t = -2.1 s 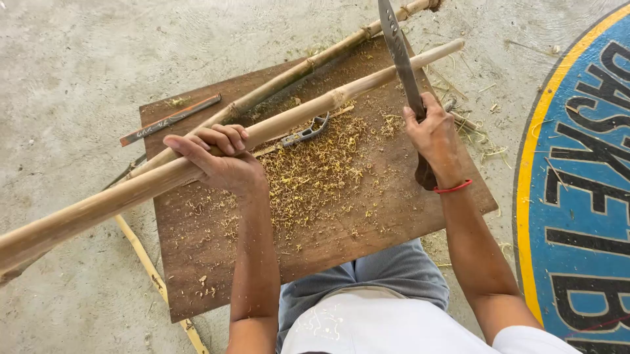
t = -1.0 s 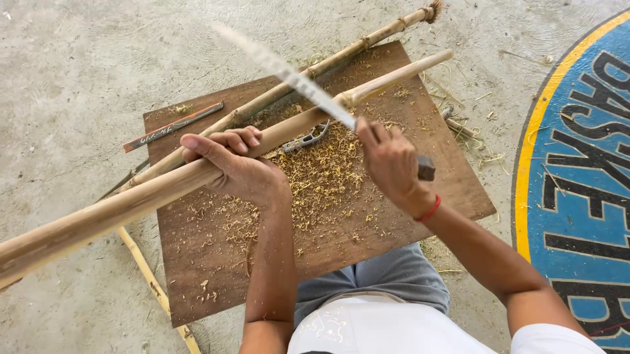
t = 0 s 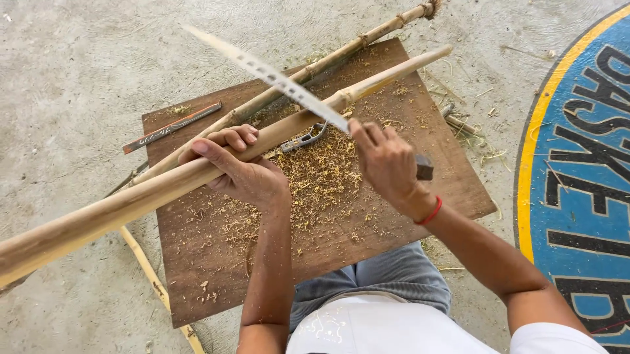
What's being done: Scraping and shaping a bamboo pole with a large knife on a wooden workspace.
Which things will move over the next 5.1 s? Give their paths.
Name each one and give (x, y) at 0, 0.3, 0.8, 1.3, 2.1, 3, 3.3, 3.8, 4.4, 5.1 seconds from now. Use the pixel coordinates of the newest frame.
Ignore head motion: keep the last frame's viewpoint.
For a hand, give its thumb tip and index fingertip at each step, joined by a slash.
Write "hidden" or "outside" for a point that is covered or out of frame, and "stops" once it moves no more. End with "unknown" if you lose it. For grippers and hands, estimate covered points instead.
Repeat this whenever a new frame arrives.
pale scraped bamboo pole: (248, 148) (249, 149) (248, 147) (251, 147) (245, 139) (250, 132) (249, 132) (250, 135) stops
large knife with perforated blade: (317, 105) (321, 122) (365, 127) (366, 116) (406, 98) (366, 117) (432, 97) (436, 93) (440, 85) (435, 93)
left hand: (204, 150)/(219, 143) (200, 153)/(231, 154) (191, 154)/(224, 155) (195, 157)/(232, 161) (147, 158)/(167, 152) (158, 159)/(184, 148) (167, 154)/(182, 143) (171, 149)/(188, 154) (163, 157)/(184, 149) (177, 148)/(176, 144)
right hand: (355, 137)/(356, 123) (364, 152)/(363, 140) (393, 152)/(395, 143) (396, 140)/(394, 129) (416, 118)/(417, 121) (396, 148)/(394, 119) (440, 121)/(445, 93) (442, 111)/(439, 119) (445, 106)/(443, 111) (447, 104)/(450, 93)

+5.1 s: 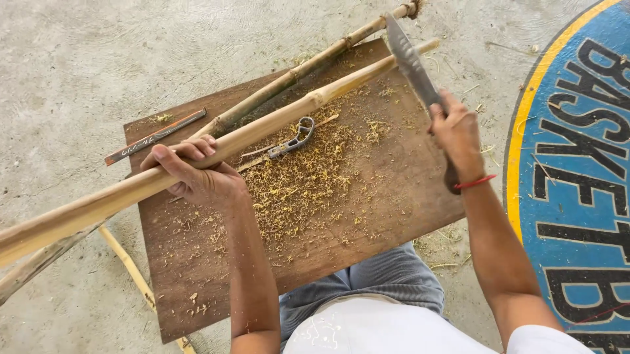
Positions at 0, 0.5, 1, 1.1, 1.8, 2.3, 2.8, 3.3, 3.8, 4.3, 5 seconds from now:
large knife with perforated blade: (424, 89) (425, 91) (424, 94) (407, 100) (365, 117) (411, 99) (382, 123) (374, 119) (367, 115) (382, 104) (361, 102)
left hand: (163, 154)/(163, 150) (158, 159)/(172, 155) (167, 158)/(168, 150) (169, 157)/(173, 152) (157, 156)/(167, 152) (143, 180)/(166, 158) (140, 167)/(155, 153) (154, 162)/(166, 156) (158, 162)/(169, 152) (162, 161)/(168, 150) (153, 162)/(160, 153)
right hand: (436, 100)/(440, 90) (435, 104)/(443, 85) (430, 118)/(437, 93) (419, 127)/(424, 98) (392, 152)/(390, 121) (425, 123)/(425, 95) (404, 159)/(402, 128) (401, 150)/(398, 122) (392, 150)/(392, 117) (398, 132)/(397, 100) (390, 135)/(390, 117)

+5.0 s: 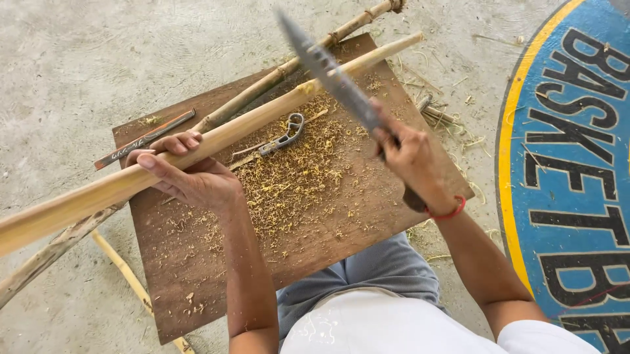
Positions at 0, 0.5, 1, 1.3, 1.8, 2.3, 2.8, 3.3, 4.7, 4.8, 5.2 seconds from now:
large knife with perforated blade: (353, 100) (360, 102) (353, 101) (408, 78) (363, 107) (354, 103) (359, 92) (368, 86) (397, 80) (411, 78) (380, 86)
left hand: (145, 164)/(153, 154) (147, 165)/(149, 152) (150, 165)/(160, 154) (151, 174)/(150, 143) (145, 176)/(140, 146) (151, 173)/(143, 143) (153, 171)/(152, 146) (165, 170)/(159, 142) (156, 178)/(156, 151) (155, 179)/(163, 156) (153, 176)/(156, 154)
right hand: (383, 132)/(383, 114) (376, 131)/(374, 101) (375, 131)/(376, 100) (416, 105)/(424, 80) (384, 140)/(383, 110) (371, 143)/(372, 112) (380, 126)/(379, 97) (382, 117)/(386, 87) (404, 110)/(406, 82) (419, 94)/(424, 71) (389, 114)/(390, 82)

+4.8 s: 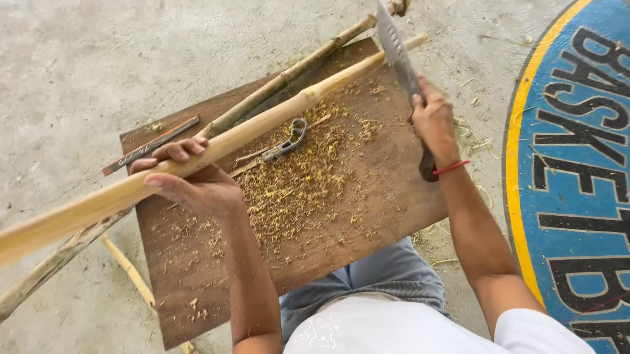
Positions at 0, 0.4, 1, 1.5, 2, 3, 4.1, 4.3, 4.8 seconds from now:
pale scraped bamboo pole: (227, 142) (228, 137) (230, 140) (232, 137) (226, 135) (228, 134) (228, 140) (228, 147) (224, 156)
large knife with perforated blade: (408, 78) (375, 87) (408, 81) (373, 98) (360, 106) (367, 101) (403, 83) (412, 85) (384, 80)
left hand: (151, 187)/(159, 164) (149, 184)/(152, 162) (159, 178)/(161, 156) (154, 183)/(147, 148) (147, 177)/(137, 148) (158, 167)/(146, 147) (158, 164)/(148, 158) (139, 174)/(144, 171) (129, 192)/(160, 185)
right hand: (416, 93)/(420, 70) (385, 115)/(386, 82) (413, 109)/(421, 82) (389, 125)/(389, 94) (382, 140)/(382, 107) (382, 135)/(384, 104) (414, 105)/(421, 80) (420, 103)/(424, 80) (399, 108)/(398, 83)

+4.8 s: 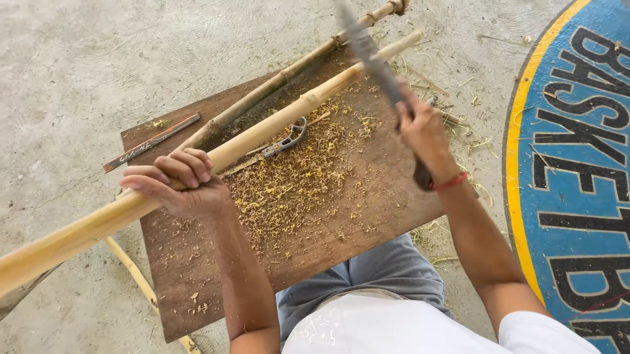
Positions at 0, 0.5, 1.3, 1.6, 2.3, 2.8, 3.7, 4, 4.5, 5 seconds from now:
pale scraped bamboo pole: (225, 153) (227, 152) (229, 144) (230, 142) (228, 141) (228, 142) (228, 143) (230, 139) (226, 140) (232, 142)
large knife with perforated blade: (385, 79) (370, 89) (390, 100) (388, 97) (400, 95) (411, 73) (381, 83) (356, 93) (341, 93) (402, 77)
left hand: (132, 189)/(162, 182) (135, 183)/(172, 184) (126, 167)/(168, 172) (123, 166)/(171, 172) (124, 167)/(169, 171) (126, 169)/(172, 175) (126, 169)/(171, 176) (118, 167)/(161, 171) (111, 174)/(157, 176) (120, 175)/(165, 175)
right hand: (400, 107)/(399, 82) (386, 117)/(386, 84) (401, 128)/(404, 95) (405, 123)/(401, 91) (415, 124)/(416, 97) (419, 93)/(423, 81) (392, 109)/(397, 81) (373, 123)/(373, 90) (368, 126)/(369, 93) (410, 103)/(415, 80)

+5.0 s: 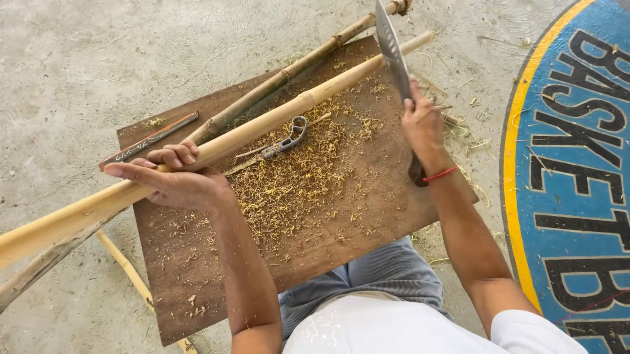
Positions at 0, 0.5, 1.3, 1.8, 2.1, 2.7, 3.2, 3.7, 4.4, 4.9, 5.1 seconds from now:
pale scraped bamboo pole: (228, 141) (229, 135) (229, 137) (230, 136) (228, 136) (225, 145) (223, 137) (227, 138) (210, 142) (222, 134) (219, 132)
large knife with perforated blade: (401, 76) (389, 82) (414, 77) (351, 100) (400, 74) (397, 64) (322, 86) (383, 63) (294, 92) (402, 56) (317, 82)
left hand: (113, 174)/(160, 173) (102, 189)/(147, 163) (107, 178)/(152, 166) (103, 187)/(150, 167) (113, 188)/(152, 168) (115, 184)/(154, 172) (112, 177)/(140, 158) (105, 176)/(140, 162) (91, 181)/(135, 170) (85, 185)/(114, 158) (91, 182)/(118, 153)
right hand: (409, 102)/(414, 79) (400, 113)/(405, 82) (419, 102)/(427, 80) (370, 129)/(367, 95) (409, 101)/(416, 77) (403, 77)/(409, 53) (340, 112)/(336, 80) (389, 87)/(393, 59) (317, 114)/(315, 82) (410, 82)/(417, 57) (339, 111)/(341, 77)

